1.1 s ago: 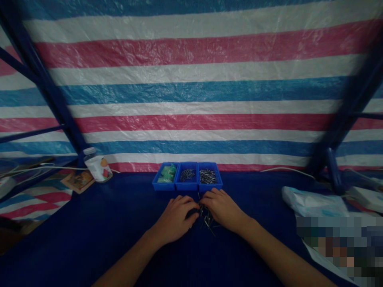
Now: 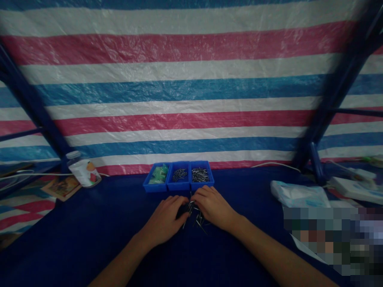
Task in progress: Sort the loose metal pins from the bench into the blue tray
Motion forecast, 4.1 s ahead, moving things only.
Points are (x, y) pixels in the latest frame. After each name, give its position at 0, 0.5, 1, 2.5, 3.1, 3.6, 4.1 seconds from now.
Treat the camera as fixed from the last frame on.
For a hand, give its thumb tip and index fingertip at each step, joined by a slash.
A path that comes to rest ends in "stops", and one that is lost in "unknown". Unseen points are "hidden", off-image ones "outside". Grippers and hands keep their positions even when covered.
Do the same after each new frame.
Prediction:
left hand: (188, 213)/(190, 206) (191, 204)/(191, 211) (188, 203)/(189, 206) (186, 208)/(187, 210) stops
right hand: (197, 203)/(193, 204) (193, 208)/(183, 207) (193, 198)/(194, 205) (189, 202)/(196, 215) (191, 199)/(197, 209) (192, 202)/(192, 205) (191, 203)/(189, 203)

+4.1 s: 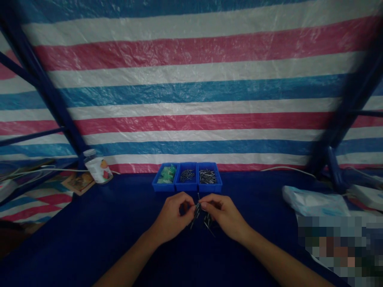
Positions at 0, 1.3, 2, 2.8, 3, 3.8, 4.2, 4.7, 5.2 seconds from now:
small metal pin: hidden hidden hidden (198, 205) (212, 192) hidden hidden hidden hidden
small metal pin: hidden hidden hidden hidden hidden hidden (196, 205) (198, 201) (209, 194)
left hand: (193, 207)/(194, 209) (195, 219)/(196, 216) (187, 218)/(193, 215) (195, 207)/(195, 203) (183, 197)/(185, 198) (180, 215)/(184, 217) (190, 205)/(191, 208) (186, 201)/(189, 201) (181, 198)/(184, 202)
right hand: (200, 204)/(197, 205) (209, 190)/(206, 189) (202, 218)/(198, 217) (200, 201)/(202, 208) (213, 191)/(212, 192) (206, 194)/(206, 196) (199, 204)/(202, 215) (203, 198)/(205, 203) (214, 185)/(216, 195)

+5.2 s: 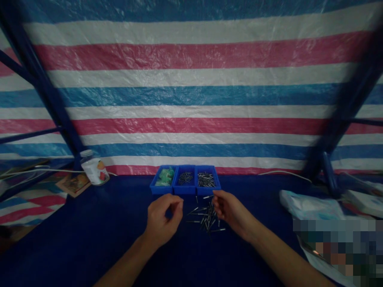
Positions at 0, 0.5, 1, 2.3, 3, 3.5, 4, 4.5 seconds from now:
left hand: (179, 201)/(183, 205) (184, 204)/(186, 207) (188, 208)/(191, 212) (192, 218)/(196, 220) (189, 213)/(192, 213) (193, 208)/(193, 216) (193, 208)/(192, 215) (177, 189)/(182, 199)
right hand: (212, 188)/(214, 198) (207, 207)/(200, 208) (209, 207)/(201, 209) (197, 178)/(195, 192) (200, 197)/(200, 199) (198, 209)/(196, 212) (196, 201)/(202, 214) (192, 205)/(202, 218)

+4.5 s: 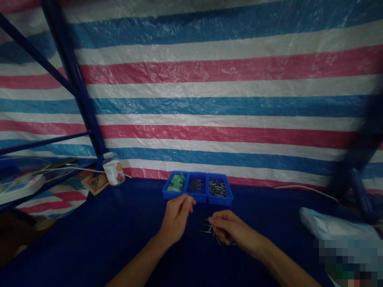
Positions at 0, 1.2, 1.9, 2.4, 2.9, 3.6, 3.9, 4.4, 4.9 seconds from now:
small metal pin: hidden hidden hidden hidden hidden (216, 207) (220, 202) (226, 197) (227, 192)
left hand: (191, 196)/(195, 207) (202, 230)/(199, 234) (203, 230)/(204, 232) (203, 233)/(205, 234) (199, 229)/(201, 235) (204, 225)/(206, 225) (206, 227)/(208, 227) stops
right hand: (206, 214)/(215, 229) (213, 218)/(203, 219) (228, 190)/(228, 200) (213, 220)/(206, 222) (217, 218)/(207, 217) (215, 206)/(213, 197) (218, 200)/(218, 192) (227, 193)/(227, 185) (228, 191)/(228, 184)

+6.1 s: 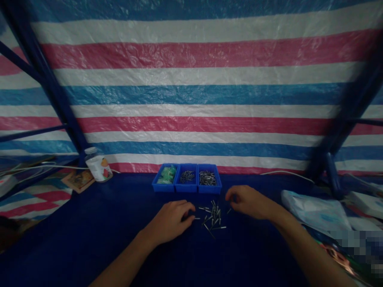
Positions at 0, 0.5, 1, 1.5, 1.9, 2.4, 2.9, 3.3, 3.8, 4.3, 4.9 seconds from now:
small metal pin: hidden hidden hidden hidden hidden hidden (193, 206) (197, 201) (203, 195) (208, 189) hidden
left hand: (192, 217)/(194, 216) (193, 218)/(195, 217) (192, 218)/(195, 215) (187, 212)/(189, 208) (190, 218)/(192, 215) (194, 213)/(193, 210) (192, 204)/(189, 213) (195, 210)/(185, 218) (195, 208)/(192, 215) (193, 212)/(194, 213) (189, 214)/(190, 219)
right hand: (233, 204)/(225, 201) (234, 214)/(221, 211) (205, 203)/(206, 209) (197, 191)/(196, 185) (202, 207)/(197, 207) (199, 201)/(193, 205) (199, 204)/(193, 204) (196, 215)/(191, 213) (200, 210)/(193, 208) (213, 184)/(211, 181) (210, 187)/(211, 194)

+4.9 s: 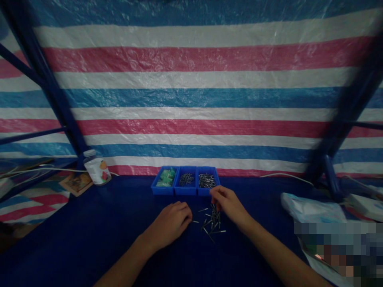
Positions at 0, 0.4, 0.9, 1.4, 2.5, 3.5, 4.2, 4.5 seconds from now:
left hand: (189, 217)/(190, 222) (187, 217)/(187, 220) (187, 218)/(189, 219) (183, 216)/(184, 223) (193, 207)/(191, 213) (194, 216)/(195, 219) stops
right hand: (210, 189)/(210, 196) (197, 222)/(193, 220) (188, 236)/(192, 228) (196, 222)/(189, 221) (216, 180)/(215, 185) (212, 205)/(212, 204) (212, 205)/(211, 207) (210, 200)/(208, 202)

